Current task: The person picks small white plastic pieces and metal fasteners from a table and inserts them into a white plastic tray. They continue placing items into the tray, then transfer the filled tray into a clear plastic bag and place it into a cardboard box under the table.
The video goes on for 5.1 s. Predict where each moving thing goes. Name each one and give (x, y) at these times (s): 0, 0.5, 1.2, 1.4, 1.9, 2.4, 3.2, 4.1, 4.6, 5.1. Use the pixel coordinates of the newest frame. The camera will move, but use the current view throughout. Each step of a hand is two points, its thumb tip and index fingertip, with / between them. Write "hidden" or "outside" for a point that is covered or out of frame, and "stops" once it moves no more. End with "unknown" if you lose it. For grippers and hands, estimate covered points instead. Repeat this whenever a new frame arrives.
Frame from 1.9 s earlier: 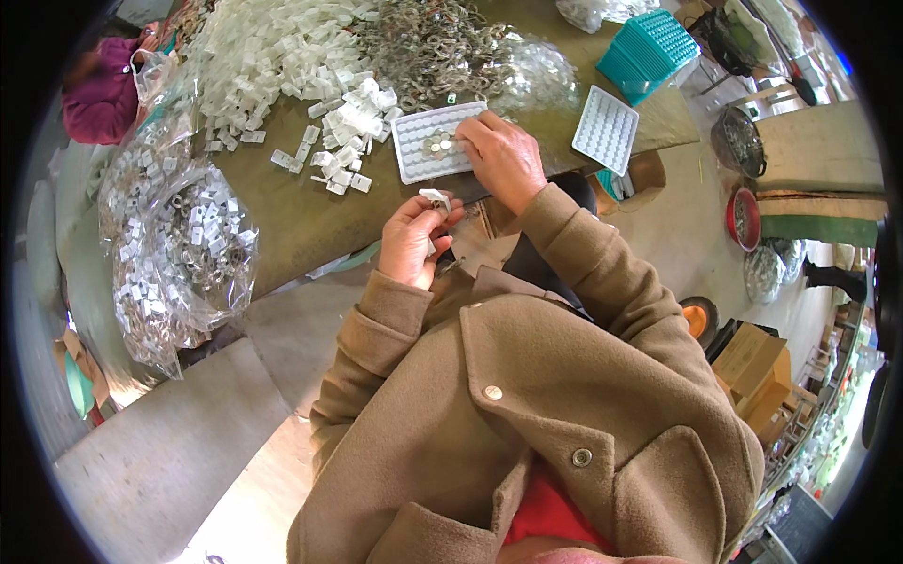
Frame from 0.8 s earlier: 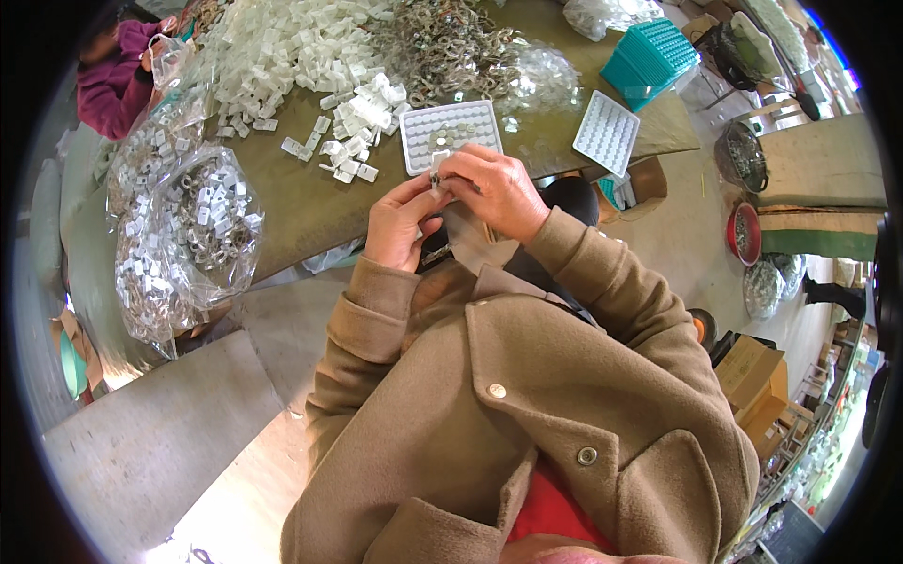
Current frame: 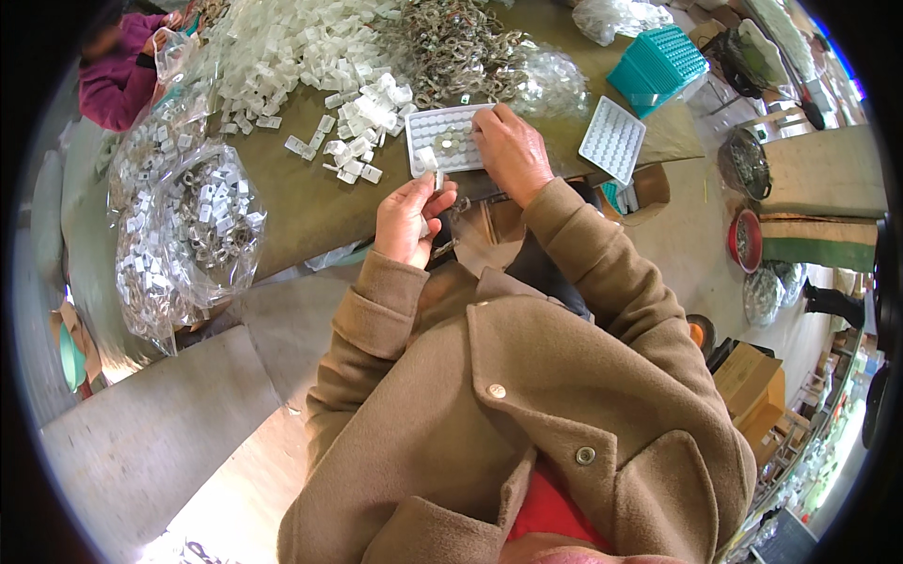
white plastic keychain light with metal clasp: (432, 169) (440, 166) (448, 185) (443, 170) (445, 187) (447, 202) (472, 217) (462, 218) (462, 218) (466, 185)
left hand: (425, 178)/(434, 178) (442, 183)/(447, 177) (446, 193)/(443, 178) (433, 187)/(437, 177) (424, 187)/(444, 183) (421, 185)/(442, 187) (462, 199)/(477, 206) (454, 198)/(471, 210) (452, 198)/(472, 208) (451, 176)/(474, 172)
right hand: (480, 134)/(479, 125) (455, 174)/(455, 162) (465, 187)/(467, 175) (441, 182)/(442, 153) (440, 176)/(427, 192) (458, 200)/(430, 182) (538, 190)/(543, 167) (537, 150)/(538, 148) (534, 140)/(534, 137) (527, 148)/(521, 147)

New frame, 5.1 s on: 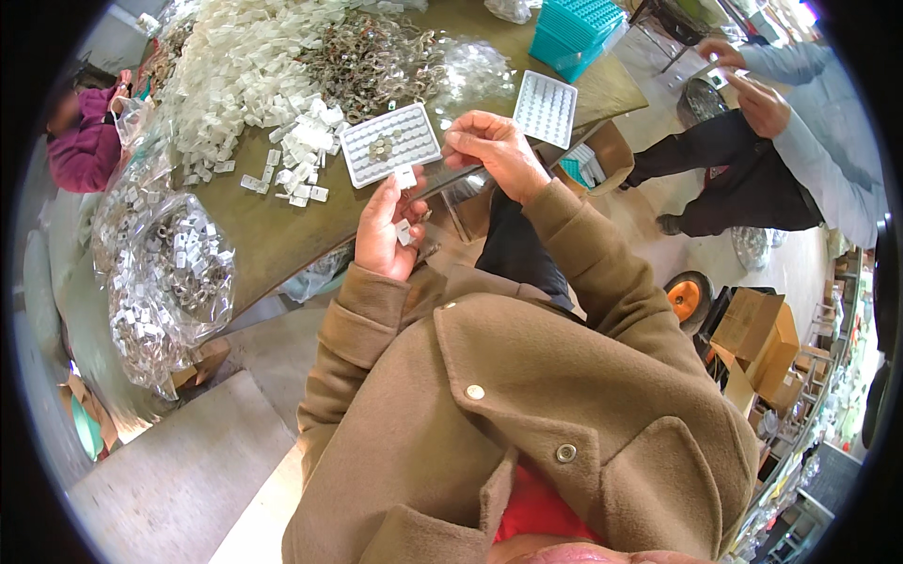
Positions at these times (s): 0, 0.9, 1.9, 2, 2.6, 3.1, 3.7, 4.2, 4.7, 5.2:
white plastic keychain light with metal clasp: (405, 185) (397, 184) (366, 196) (354, 195) (397, 198) (413, 196) (424, 193) (416, 195) (426, 208) (331, 211)
left hand: (388, 179)/(412, 171) (390, 178)/(398, 170) (348, 186)/(372, 181) (336, 191)/(357, 183) (382, 190)/(403, 189) (400, 186)/(420, 189) (402, 185)/(426, 189) (397, 186)/(416, 194) (415, 199)/(423, 206) (323, 197)/(338, 198)
right hand: (452, 135)/(447, 136) (416, 164)/(410, 170) (477, 159)/(462, 148) (470, 169)/(462, 156) (484, 174)/(478, 169) (469, 159)/(467, 152) (436, 180)/(439, 178) (438, 185)/(436, 180) (439, 208)/(442, 202) (440, 173)/(436, 174)

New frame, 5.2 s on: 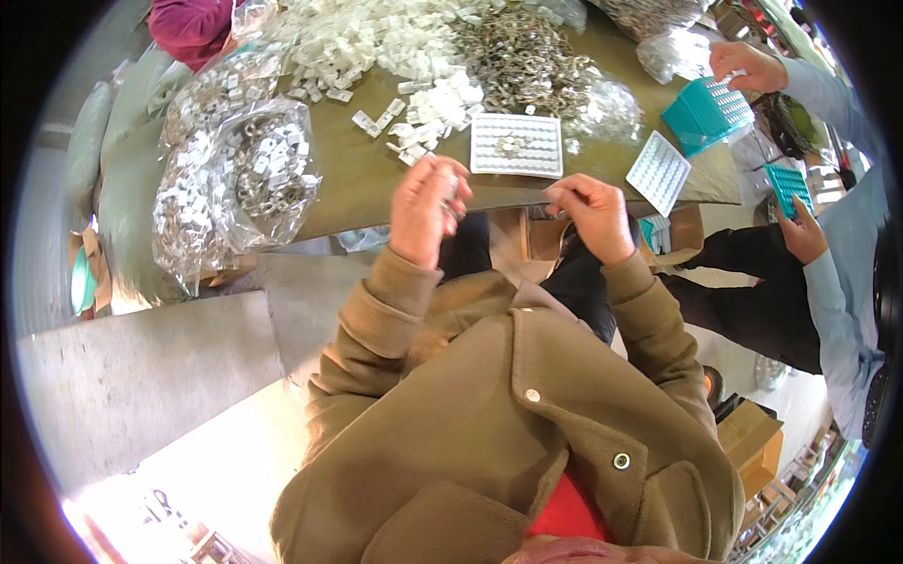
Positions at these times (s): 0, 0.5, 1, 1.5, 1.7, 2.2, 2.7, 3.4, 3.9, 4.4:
white hinged plastic casing: hidden hidden hidden (380, 122) (390, 162) (391, 188) (393, 164) (409, 170) (399, 167) (402, 173)
left hand: (444, 167)/(458, 174) (307, 136)/(300, 124) (422, 144)/(416, 128) (379, 133)/(377, 127) (399, 163)/(393, 154) (399, 189)/(389, 178) (392, 167)/(384, 168) (426, 170)/(424, 160) (427, 158)/(434, 165) (431, 163)/(436, 168)
right hand: (556, 192)/(551, 191) (590, 158)/(584, 156) (585, 166)/(584, 156) (564, 85)/(565, 83) (550, 56)/(551, 57) (509, 70)/(514, 71) (509, 72)/(512, 71) (516, 64)/(520, 57) (507, 62)/(499, 37) (528, 59)/(530, 61)

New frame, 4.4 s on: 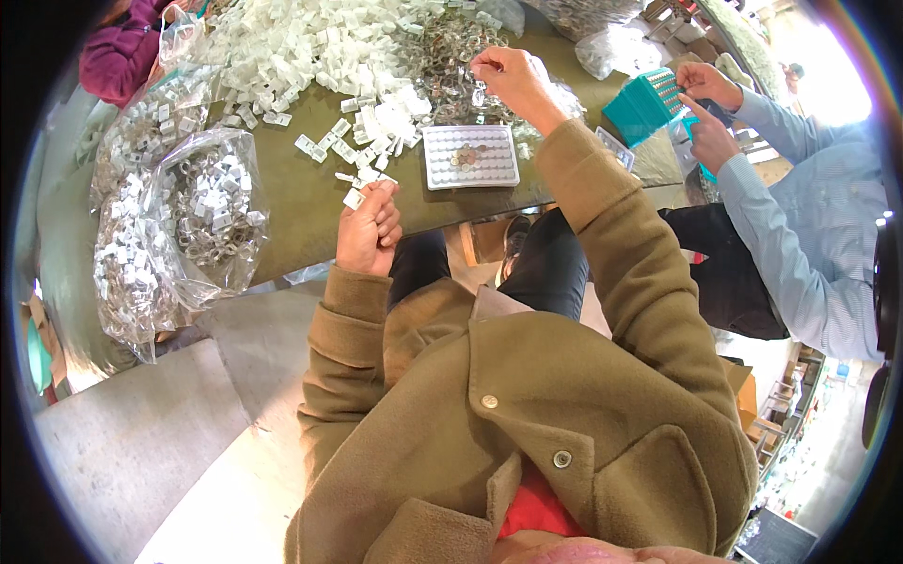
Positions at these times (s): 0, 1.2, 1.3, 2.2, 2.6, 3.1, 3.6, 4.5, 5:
white hinged plastic casing: (356, 199) (348, 199) (350, 200) (362, 201) (367, 201) (370, 179) (345, 181) (407, 200) (416, 195)
bunch of metal clasps: hidden hidden hidden hidden hidden (474, 89) (408, 170) (450, 191) (457, 196)
left hand: (385, 185)/(391, 188) (376, 181)/(385, 182) (377, 183)/(385, 183) (390, 186)/(399, 187) (397, 187)/(405, 188) (408, 163)/(412, 153) (375, 154)/(383, 132) (448, 193)/(449, 167) (445, 195)/(446, 200)
right hand: (474, 67)/(475, 69) (459, 13)/(457, 4) (463, 14)/(464, 7) (487, 90)/(476, 83) (485, 81)/(492, 85) (466, 82)/(481, 92) (430, 183)/(450, 185) (470, 180)/(458, 170) (474, 195)/(458, 181)

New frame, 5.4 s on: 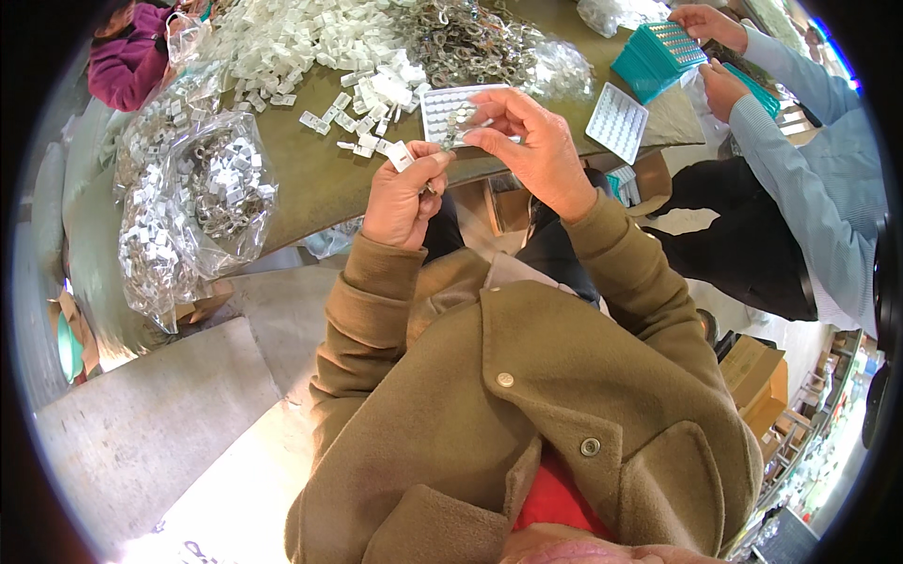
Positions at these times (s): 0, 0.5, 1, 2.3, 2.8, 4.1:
white hinged plastic casing: (401, 157) (422, 152) (395, 146) (447, 133) (443, 133) (419, 142)
bunch of metal clasps: (449, 144) (465, 147) (478, 174) (466, 191) (460, 187) (470, 149)
left hand: (440, 154)/(440, 155) (453, 157)/(454, 153) (420, 148)/(435, 142) (442, 158)/(435, 131) (438, 155)/(432, 129) (417, 147)/(429, 137)
right hand: (473, 136)/(467, 118) (467, 144)/(469, 139) (472, 138)/(475, 136) (462, 157)/(461, 158) (458, 149)/(458, 152) (464, 154)/(455, 162)

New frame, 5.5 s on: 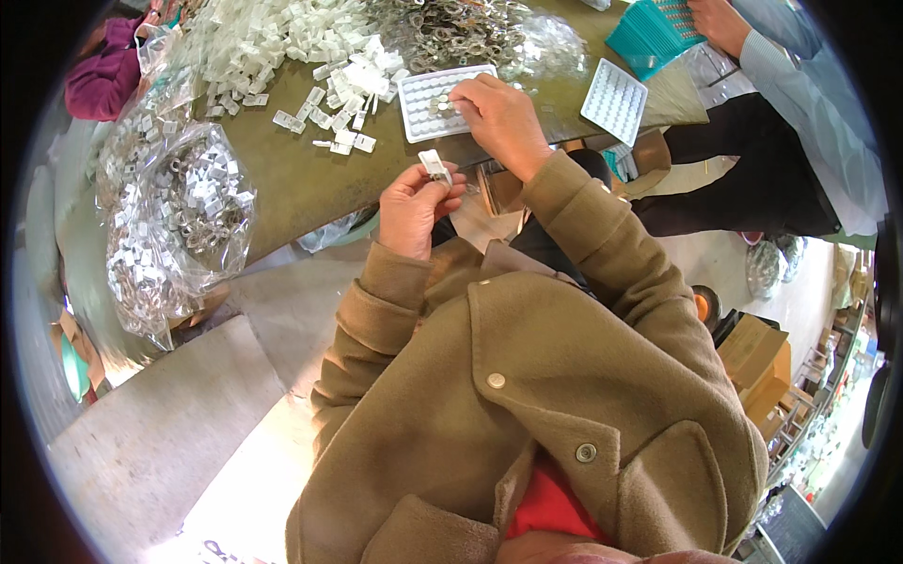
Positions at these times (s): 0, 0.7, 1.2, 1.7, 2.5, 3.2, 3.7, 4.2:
white hinged plastic casing: (435, 166) (418, 147) (422, 147) (420, 146) (407, 134) (427, 147) (432, 140) (435, 151)
left hand: (443, 177)/(449, 164) (423, 163)/(432, 151) (426, 159)/(433, 147) (421, 165)/(428, 152) (414, 151)/(422, 143) (430, 163)/(430, 144) (425, 160)/(439, 150) (413, 162)/(430, 158)
right hand: (459, 101)/(458, 98) (453, 116)/(443, 108) (444, 155)/(443, 141) (445, 161)/(436, 157) (437, 125)/(430, 116) (439, 152)/(440, 144) (429, 143)/(441, 155) (436, 147)/(417, 147)

